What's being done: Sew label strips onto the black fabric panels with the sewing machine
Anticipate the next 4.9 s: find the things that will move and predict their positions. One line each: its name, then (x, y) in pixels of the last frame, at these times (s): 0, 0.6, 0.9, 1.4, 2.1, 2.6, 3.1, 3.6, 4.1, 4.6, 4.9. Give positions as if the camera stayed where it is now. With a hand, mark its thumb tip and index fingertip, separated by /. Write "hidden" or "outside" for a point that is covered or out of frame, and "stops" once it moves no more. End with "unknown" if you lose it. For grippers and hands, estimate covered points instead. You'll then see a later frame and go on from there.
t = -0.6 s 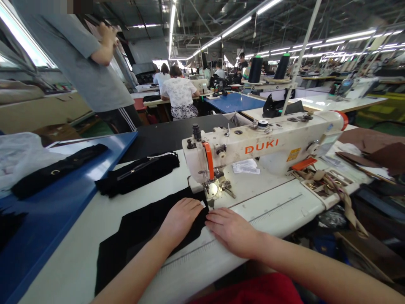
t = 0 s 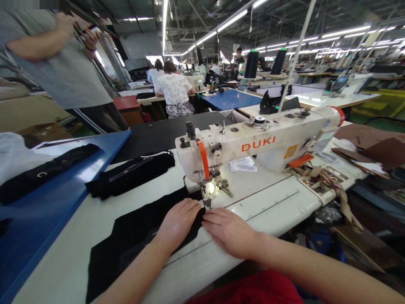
black fabric panel with leather strap: (140, 240) (142, 240) (144, 238) (153, 226) (157, 222) (155, 220) (149, 223) (119, 257) (129, 170) (126, 178) (126, 178)
white label strip: (200, 204) (200, 204) (187, 208) (191, 197) (192, 193) (192, 192) (188, 194) (162, 231) (142, 150) (137, 159) (137, 159)
left hand: (196, 210)/(202, 210) (196, 210)/(203, 210) (199, 216)/(203, 208) (202, 212)/(206, 199) (203, 206)/(207, 194) (202, 205)/(206, 193) (197, 209)/(202, 196) (113, 279)/(136, 247) (138, 180)/(133, 170) outside unknown
right hand: (209, 233)/(201, 226) (209, 224)/(203, 222) (207, 208)/(206, 207) (209, 201)/(209, 201) (210, 198)/(209, 199) (210, 199)/(208, 198) (211, 198)/(210, 200) (211, 205)/(207, 208) (212, 205)/(208, 208) (211, 211)/(207, 209) (211, 212)/(207, 208)

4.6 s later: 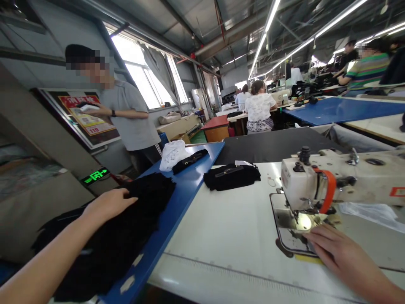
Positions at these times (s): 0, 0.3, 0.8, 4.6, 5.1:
black fabric panel with leather strap: (127, 207) (124, 207) (105, 192) (225, 231) (220, 226)
left hand: (140, 191)/(135, 190) (126, 192)/(124, 198) (83, 178)/(88, 182) unknown

